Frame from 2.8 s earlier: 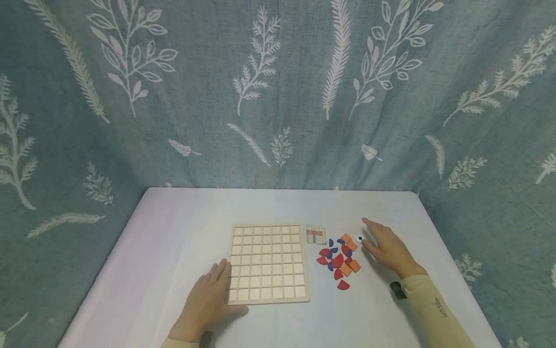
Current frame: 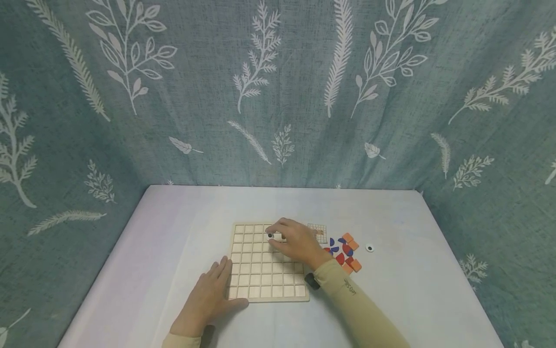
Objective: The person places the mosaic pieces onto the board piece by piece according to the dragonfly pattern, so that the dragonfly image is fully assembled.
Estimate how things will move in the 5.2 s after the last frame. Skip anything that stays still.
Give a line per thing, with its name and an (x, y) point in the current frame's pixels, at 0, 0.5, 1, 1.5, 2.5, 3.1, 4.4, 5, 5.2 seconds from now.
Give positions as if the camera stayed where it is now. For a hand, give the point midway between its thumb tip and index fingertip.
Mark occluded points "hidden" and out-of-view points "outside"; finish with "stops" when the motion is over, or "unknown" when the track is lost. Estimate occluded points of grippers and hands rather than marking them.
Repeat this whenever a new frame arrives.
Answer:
white round eye piece: (271, 235) (258, 231) (257, 237) stops
right hand: (261, 235) (248, 232) (249, 236) (250, 236) (250, 235) (249, 236) (332, 233) (365, 246) (363, 245)

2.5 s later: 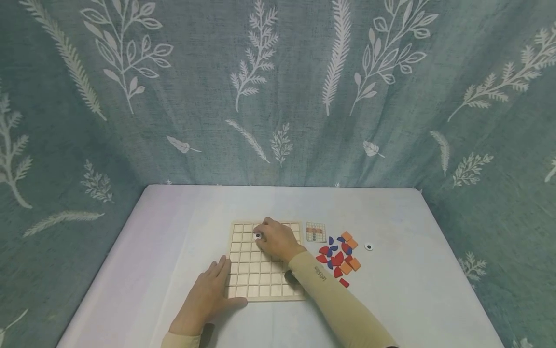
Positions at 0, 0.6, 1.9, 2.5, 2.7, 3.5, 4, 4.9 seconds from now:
white round eye piece: (368, 246) (368, 246) (368, 246) (368, 246) (368, 246) (370, 246) (350, 238) (287, 235)
right hand: (249, 234) (248, 235) (330, 232) (364, 244) (362, 244) (361, 247) (341, 239) (278, 234)

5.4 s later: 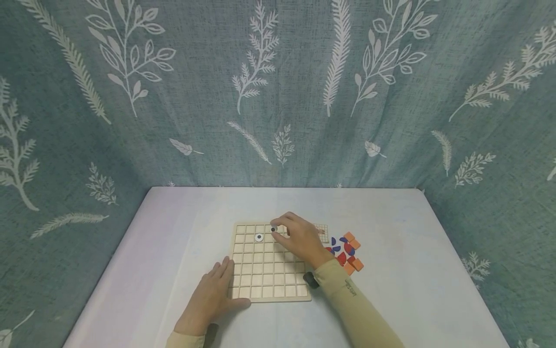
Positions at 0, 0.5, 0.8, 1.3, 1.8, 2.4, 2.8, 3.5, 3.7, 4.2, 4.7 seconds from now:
right hand: (265, 228) (259, 230) (259, 233) (260, 235) (259, 235) (261, 234) (277, 229) (318, 249) (318, 252) (317, 252) (309, 246)

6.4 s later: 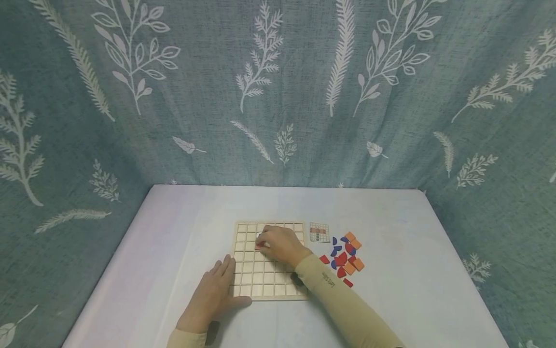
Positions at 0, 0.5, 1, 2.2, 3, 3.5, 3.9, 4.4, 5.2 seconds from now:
red quarter-circle piece: (343, 256) (343, 256) (343, 256) hidden (341, 256) (342, 253) (342, 252) (339, 248) (282, 239)
right hand: (249, 247) (251, 246) (251, 245) (326, 247) (331, 255) (330, 256) (331, 253) (328, 250) (272, 238)

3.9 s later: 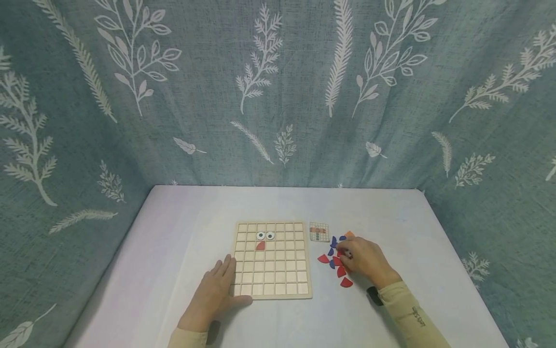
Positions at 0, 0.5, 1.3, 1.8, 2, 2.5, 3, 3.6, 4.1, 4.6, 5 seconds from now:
red quarter-circle piece: (341, 251) (339, 247) (282, 238) (270, 244) stops
right hand: (331, 252) (327, 249) (272, 237) (260, 243) (260, 244) (259, 244) (261, 242) (316, 242) (320, 257) (313, 259) (312, 259)

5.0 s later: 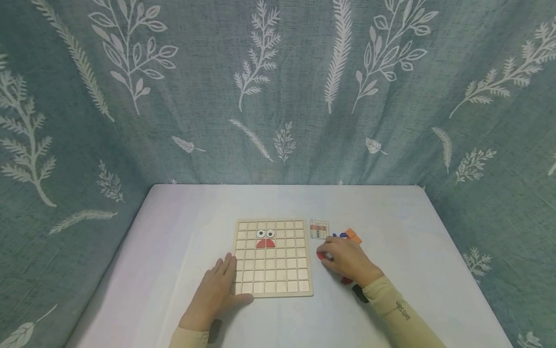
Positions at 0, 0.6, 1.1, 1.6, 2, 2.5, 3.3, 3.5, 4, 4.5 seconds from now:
red quarter-circle piece: (321, 255) (288, 247) (262, 249) stops
right hand: (313, 257) (280, 248) (254, 248) (251, 252) (250, 252) (251, 253) (253, 254) (262, 248) (314, 246) (333, 257)

